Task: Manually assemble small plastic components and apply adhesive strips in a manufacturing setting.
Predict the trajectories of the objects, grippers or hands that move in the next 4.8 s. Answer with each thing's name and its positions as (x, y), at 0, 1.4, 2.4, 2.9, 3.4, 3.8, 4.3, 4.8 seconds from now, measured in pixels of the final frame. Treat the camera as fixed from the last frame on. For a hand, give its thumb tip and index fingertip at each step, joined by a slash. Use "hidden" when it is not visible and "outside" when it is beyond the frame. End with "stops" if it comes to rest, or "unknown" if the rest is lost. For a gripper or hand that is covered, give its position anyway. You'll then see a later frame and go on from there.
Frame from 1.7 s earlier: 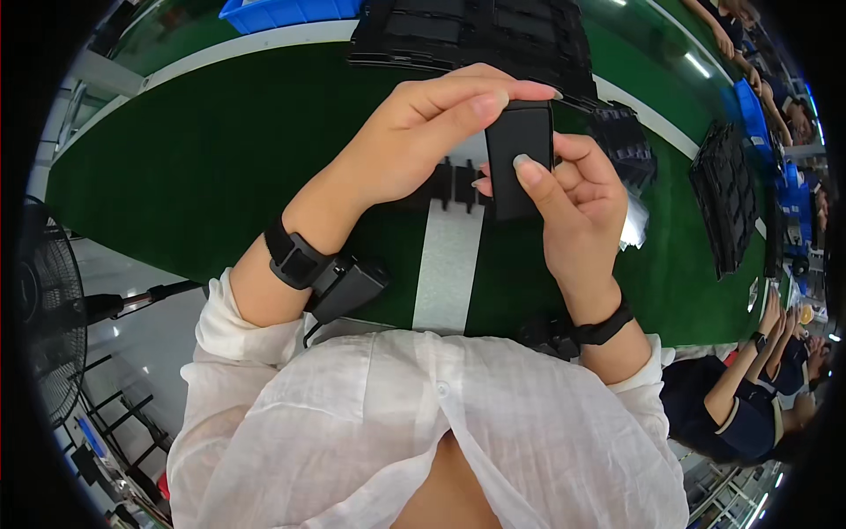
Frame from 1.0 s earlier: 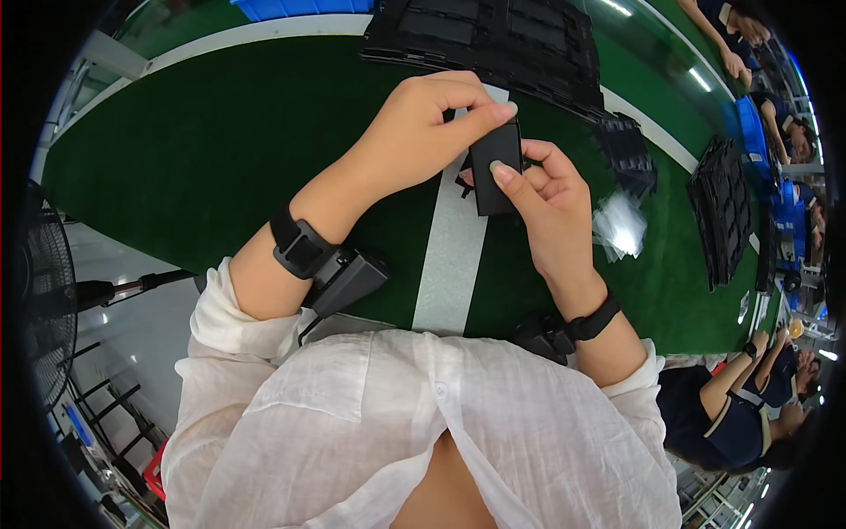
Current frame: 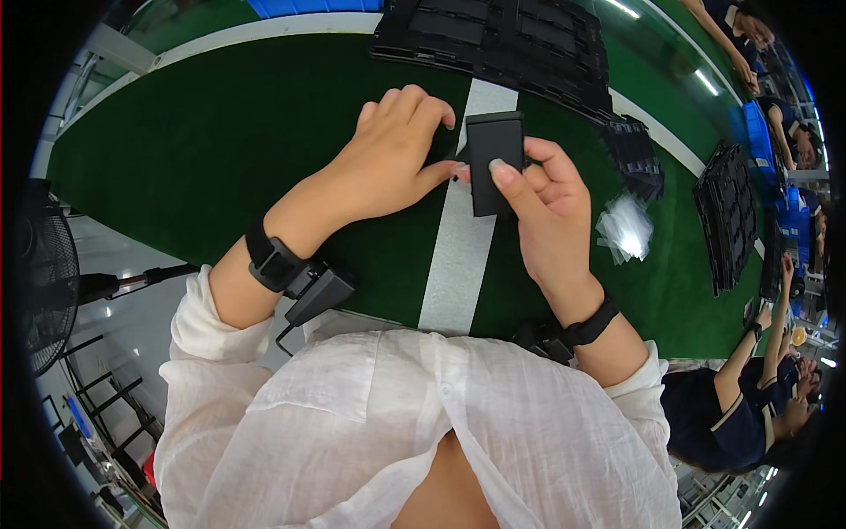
black rectangular battery: (497, 163) (554, 154) (522, 223) (522, 222) (522, 222) (522, 222) (520, 216) (528, 199)
clear sheet of black adhesive strips: (431, 214) (431, 214) (431, 214) (431, 214) (431, 214) (431, 214) (431, 214) (450, 177)
left hand: (445, 164)/(446, 125) (456, 180)/(484, 121) (434, 231)/(467, 182) unknown
right hand: (499, 169)/(499, 146) (595, 177)/(536, 153) (532, 244)/(522, 220) unknown

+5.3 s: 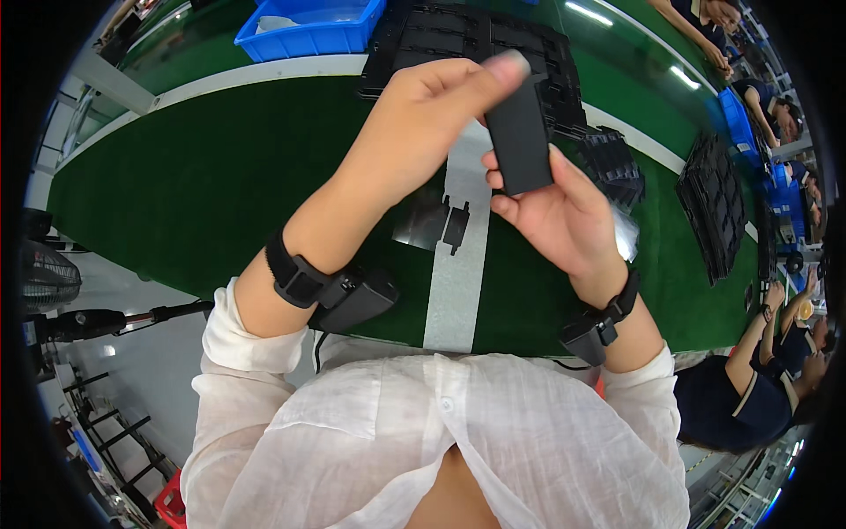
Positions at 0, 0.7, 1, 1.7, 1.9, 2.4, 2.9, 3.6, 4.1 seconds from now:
black rectangular battery: (518, 135) (490, 154) (502, 169) (508, 189) (508, 191) (502, 159) (494, 148) (503, 169) (520, 161)
black adhesive strip with tabs: (518, 79) (504, 107) (525, 134) (538, 152) (539, 156) (525, 122) (499, 104) (485, 131) (528, 120)
left hand: (509, 76)/(507, 109) (491, 116)/(511, 145) (529, 187)/(520, 176) (526, 214)/(531, 205) (527, 223)/(527, 209) (532, 174)/(529, 171) (460, 101)/(499, 117) (512, 150)/(516, 119) (551, 197)/(557, 137)
right hand: (563, 149)/(504, 140) (565, 148)/(543, 154) (549, 172)/(543, 171) (549, 195)/(542, 198) (547, 202)/(541, 203) (550, 157)/(542, 155) (496, 184)/(492, 194) (521, 187)/(509, 168) (531, 172)/(508, 178)

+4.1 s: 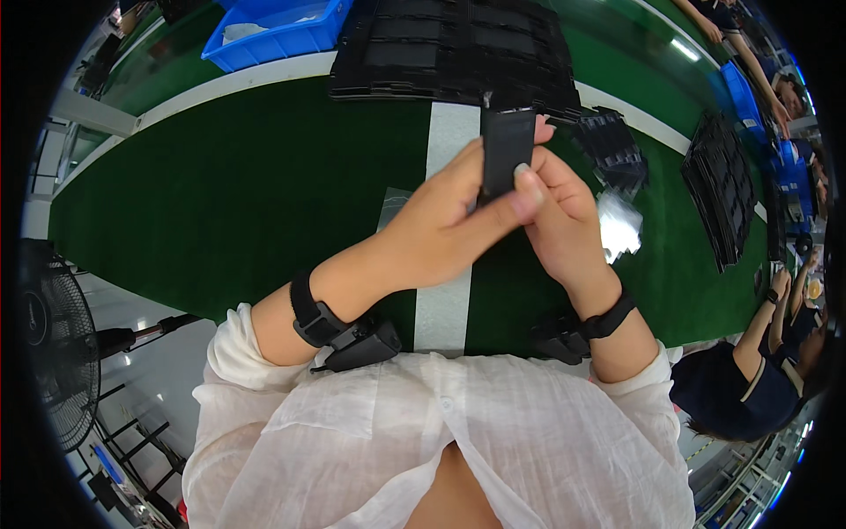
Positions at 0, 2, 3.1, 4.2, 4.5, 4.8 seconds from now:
black rectangular battery: (506, 156) (502, 170) (506, 184) (565, 188) (544, 140) (524, 59)
clear sheet of black adhesive strips: (399, 212) (399, 212) (399, 212) (467, 207) (441, 191) (445, 193)
black adhesive strip with tabs: (509, 114) (494, 125) (491, 146) (528, 111) (536, 102) hidden
left hand: (539, 198)/(547, 127) (504, 157)/(525, 113) (488, 181)/(508, 128) (450, 204)/(444, 151) (434, 190)/(422, 139) (439, 194)/(428, 142)
right hand: (519, 167)/(495, 174) (524, 168)/(504, 188) (520, 165)/(498, 186) (580, 158)/(535, 178) (570, 126)/(528, 136) (536, 79)/(534, 49)

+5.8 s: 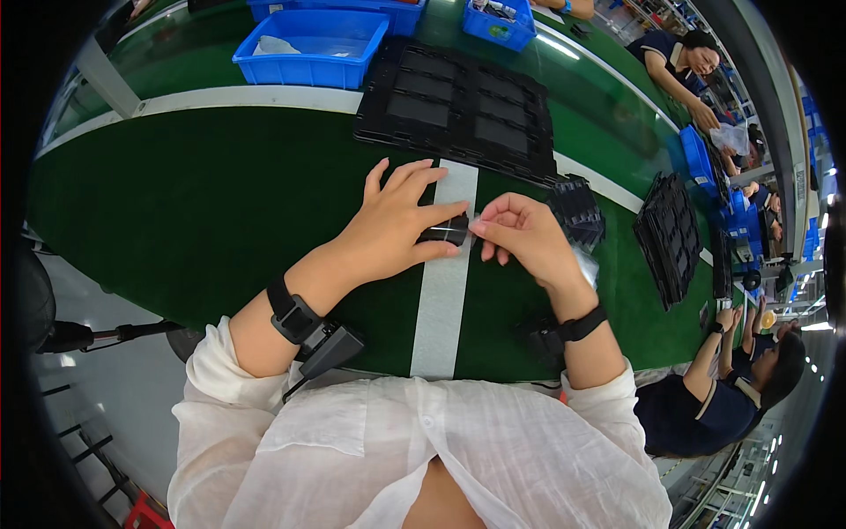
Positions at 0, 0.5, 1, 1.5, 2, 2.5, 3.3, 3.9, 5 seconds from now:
black rectangular battery: (504, 108) (504, 108) (504, 108) (504, 108) (504, 108) (503, 106) (503, 159) (510, 239) (497, 231)
clear sheet of black adhesive strips: (447, 230) (446, 244) (453, 259) (439, 264) (437, 261) (430, 259) (437, 272) stops
small clear backing film piece: (472, 230) (474, 242) (480, 258) (576, 263) (572, 269) hidden hidden hidden hidden
left hand: (447, 254)/(460, 210) (453, 221)/(462, 176) (461, 238)/(470, 198) (435, 240)/(439, 190) (430, 236)/(432, 181) (431, 235)/(431, 178) (462, 189)/(461, 157) (499, 226)/(507, 167) (497, 223)/(498, 217)
right hand: (479, 226)/(483, 223) (482, 228)/(490, 221) (482, 247)/(497, 237) (593, 262)/(609, 247) (577, 272)/(586, 257) (521, 102)/(529, 106) (512, 180)/(494, 188) (521, 239)/(534, 189) (502, 238)/(532, 186)

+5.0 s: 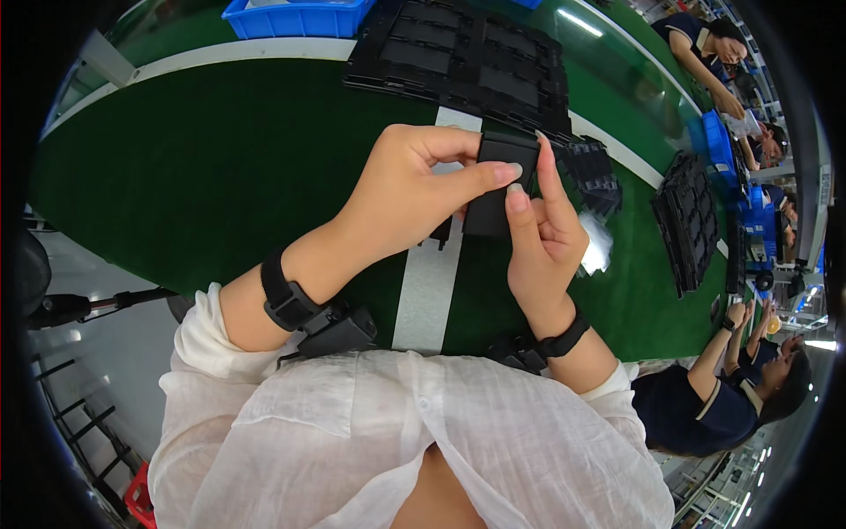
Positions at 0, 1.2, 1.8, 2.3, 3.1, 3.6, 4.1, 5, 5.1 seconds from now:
black rectangular battery: (500, 185) (517, 182) (502, 201) (501, 212) (507, 205) (511, 195) (497, 193) (485, 182) (487, 184)
left hand: (501, 176)/(503, 170) (463, 89)/(511, 105) (476, 144)/(472, 154) (477, 153)/(523, 157) (493, 204)/(532, 137) (497, 195)/(516, 75) (483, 196)/(520, 132) (457, 109)/(485, 121) (464, 124)/(494, 125)
right hand: (506, 195)/(543, 139) (515, 198)/(552, 129) (498, 218)/(510, 182) (499, 230)/(509, 190) (505, 225)/(513, 185) (518, 212)/(526, 153) (542, 215)/(480, 183) (525, 192)/(473, 163) (528, 193)/(474, 165)

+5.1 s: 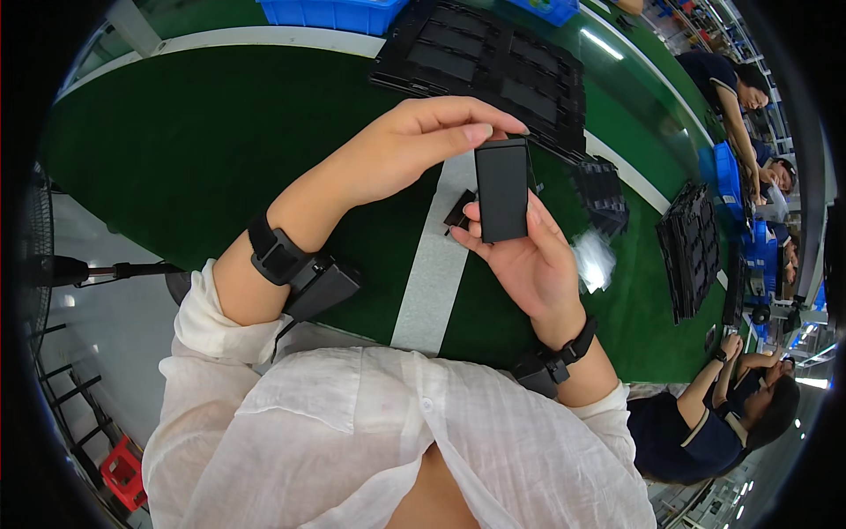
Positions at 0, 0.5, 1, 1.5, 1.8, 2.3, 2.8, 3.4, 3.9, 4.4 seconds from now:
black rectangular battery: (502, 190) (499, 194) (553, 202) (505, 219) (497, 244) (485, 258) stops
clear sheet of black adhesive strips: (461, 212) (461, 212) (424, 211) (422, 215) (415, 228) stops
left hand: (486, 131)/(514, 135) (446, 164)/(469, 125) (400, 220)/(418, 175) (414, 246)/(438, 187) (421, 247)/(450, 192) (412, 259)/(448, 212) unknown
right hand: (540, 205)/(490, 172) (541, 206)/(486, 176) (585, 238)/(528, 186) (518, 254)/(511, 219) (508, 275)/(497, 244) (504, 281)/(491, 257) stops

